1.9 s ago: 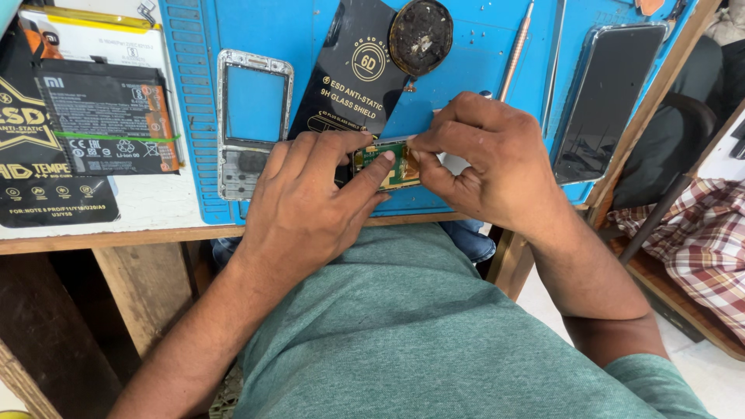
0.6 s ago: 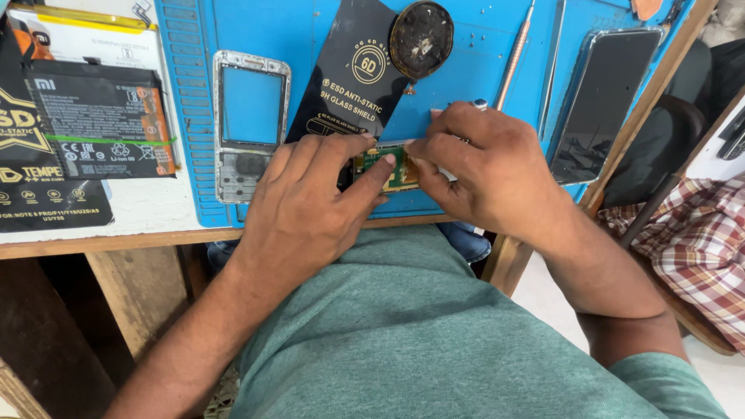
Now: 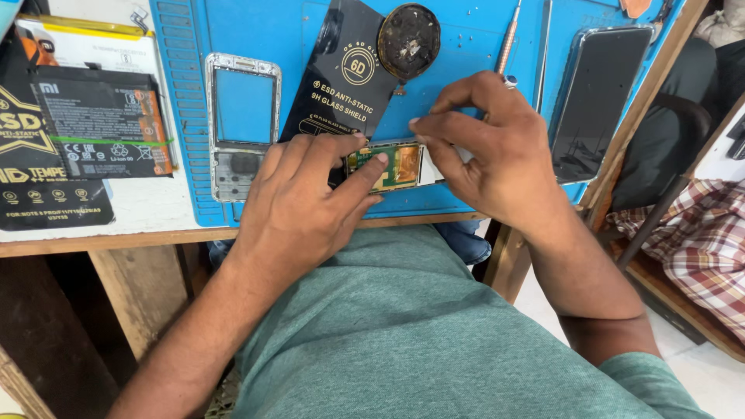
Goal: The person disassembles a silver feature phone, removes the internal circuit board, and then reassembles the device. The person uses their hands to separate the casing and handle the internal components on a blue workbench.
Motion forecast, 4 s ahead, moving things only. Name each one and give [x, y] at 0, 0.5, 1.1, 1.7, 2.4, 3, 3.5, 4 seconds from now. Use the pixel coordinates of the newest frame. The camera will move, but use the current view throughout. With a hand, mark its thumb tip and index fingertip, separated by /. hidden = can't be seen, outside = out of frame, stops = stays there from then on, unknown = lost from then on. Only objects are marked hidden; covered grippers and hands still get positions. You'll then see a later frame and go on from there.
right hand: [422, 135]/[419, 127] [410, 157]/[411, 147] [408, 158]/[412, 149] [411, 157]/[412, 147] [412, 155]/[413, 146] [417, 159]/[417, 152] [405, 162]/[406, 152] [412, 159]/[416, 146]

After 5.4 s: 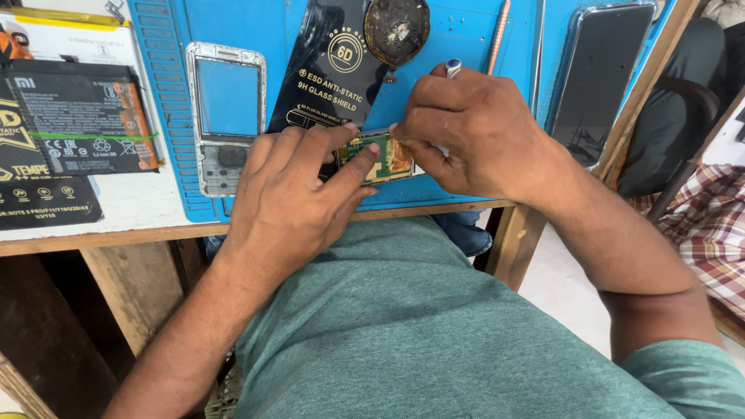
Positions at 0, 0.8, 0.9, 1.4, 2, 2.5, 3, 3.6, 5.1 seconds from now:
silver feature phone body with circuit board: [392, 156] [392, 156] [392, 156] [392, 156] [392, 156] [392, 156] [392, 156] [392, 156] [370, 160]
small metal blade: hidden hidden hidden hidden hidden hidden [472, 78] [475, 49] [475, 49]
left hand: [373, 192]/[375, 150] [374, 194]/[373, 152] [374, 194]/[373, 152] [374, 196]/[374, 153] [375, 194]/[375, 152] [370, 190]/[373, 149] [367, 199]/[368, 156] [308, 214]/[276, 139] [255, 156]/[141, 83]
right hand: [406, 138]/[406, 135] [415, 147]/[412, 139] [407, 147]/[410, 138] [404, 145]/[406, 135] [406, 148]/[405, 133] [396, 154]/[401, 140] [483, 95]/[485, 86] [470, 98]/[498, 68] [388, 191]/[384, 128]

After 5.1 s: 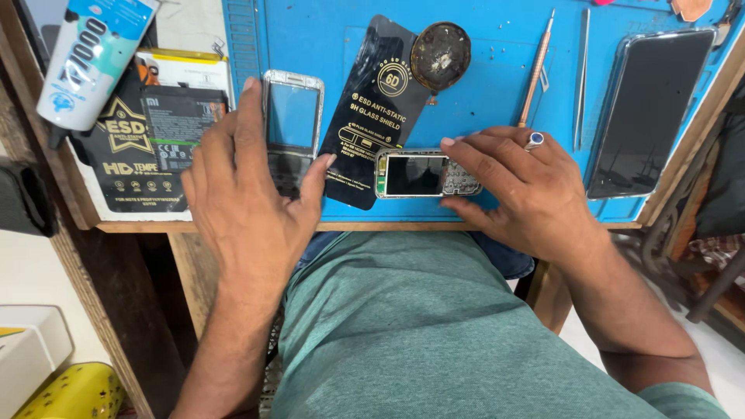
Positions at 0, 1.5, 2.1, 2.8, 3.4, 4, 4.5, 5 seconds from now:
silver phone front casing: [291, 137] [329, 167] [334, 164] [334, 156] [334, 158] [340, 162] stops
silver feature phone body with circuit board: [431, 175] [449, 130] [426, 135] [407, 122] [398, 132] [359, 154] [356, 156] [355, 160]
left hand: [329, 160]/[251, 97] [353, 194]/[291, 106] [361, 203]/[292, 105] [339, 228]/[281, 95] [339, 232]/[283, 103] [362, 236]/[298, 113] [362, 210]/[310, 111] [360, 198]/[311, 108]
right hand: [444, 201]/[447, 143] [433, 184]/[450, 101] [423, 187]/[436, 100] [451, 155]/[427, 86] [428, 189]/[419, 95] [380, 226]/[398, 113] [375, 226]/[384, 126] [374, 230]/[388, 125]

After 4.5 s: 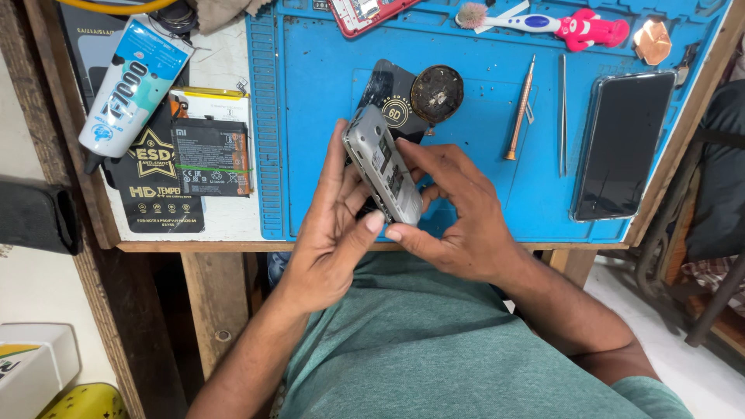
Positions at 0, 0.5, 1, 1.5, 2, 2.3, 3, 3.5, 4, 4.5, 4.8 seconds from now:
silver phone front casing: [365, 172] [364, 176] [366, 177] [362, 174] [384, 192] [393, 190] [411, 215] [416, 207] [405, 200] stops
silver feature phone body with circuit board: [384, 166] [384, 170] [385, 169] [373, 167] [381, 203] [390, 203] [411, 216] [415, 198] [404, 191] stops
left hand: [377, 218]/[335, 126] [376, 206]/[335, 123] [379, 205]/[339, 121] [371, 189]/[353, 141] [367, 216]/[356, 174] [383, 213]/[371, 196] [394, 251]/[400, 248] [392, 218]/[387, 192] [395, 204]/[393, 189] [403, 201]/[393, 181] [406, 199]/[394, 186]
right hand: [387, 234]/[401, 142] [387, 237]/[404, 142] [380, 240]/[403, 143] [399, 215]/[422, 143] [409, 222]/[425, 197] [415, 209]/[429, 191] [452, 187]/[434, 165] [451, 206]/[457, 179] [428, 197]/[438, 182] [439, 198]/[429, 174] [434, 197]/[432, 185]

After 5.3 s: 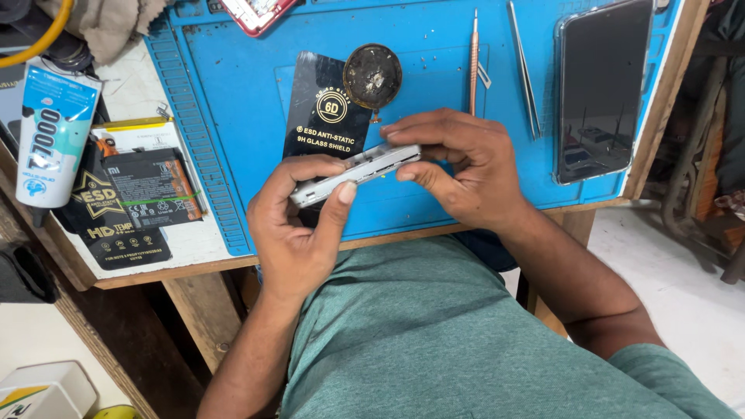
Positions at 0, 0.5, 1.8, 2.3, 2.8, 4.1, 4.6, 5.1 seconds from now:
silver phone front casing: [359, 180] [388, 188] [388, 187] [378, 186] [379, 177] [354, 188] [394, 178] [320, 184]
silver feature phone body with circuit board: [356, 173] [382, 186] [382, 185] [376, 182] [377, 171] [352, 181] [392, 171] [322, 178]
left hand: [349, 184]/[338, 170] [378, 207]/[373, 189] [380, 204]/[370, 185] [374, 197]/[364, 173] [365, 185]/[359, 165] [353, 198]/[335, 170] [332, 195]/[323, 170] [294, 189]/[295, 108]
right hand: [401, 169]/[395, 137] [407, 168]/[391, 128] [389, 172]/[380, 124] [396, 171]/[399, 138] [399, 175]/[397, 152] [393, 190]/[395, 159] [450, 155]/[448, 132] [389, 199]/[372, 197]

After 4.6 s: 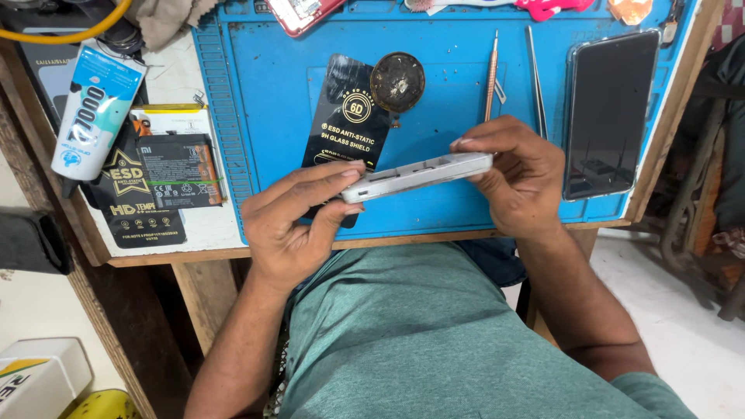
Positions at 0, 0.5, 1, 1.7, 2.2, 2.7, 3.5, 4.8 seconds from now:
silver phone front casing: [417, 183] [348, 184] [341, 171] [250, 152] [160, 102] [231, 106] [231, 106] [383, 214]
silver feature phone body with circuit board: [416, 176] [350, 178] [343, 166] [245, 153] [169, 103] [231, 106] [231, 106] [383, 214]
copper-colored screwdriver: [491, 81] [491, 81] [491, 81] [491, 81] [491, 81] [491, 81] [500, 120] [549, 99]
left hand: [357, 195]/[352, 171] [327, 185]/[330, 114] [352, 179]/[346, 119] [287, 176]/[225, 96] [196, 133]/[107, 56] [301, 137]/[241, 65] [416, 171]/[417, 96] [383, 237]/[385, 182]
right hand: [468, 166]/[467, 146] [406, 206]/[394, 201] [387, 214]/[378, 202] [379, 214]/[391, 190] [381, 214]/[385, 193] [481, 141]/[513, 111] [476, 124]/[498, 102] [533, 137]/[549, 109]

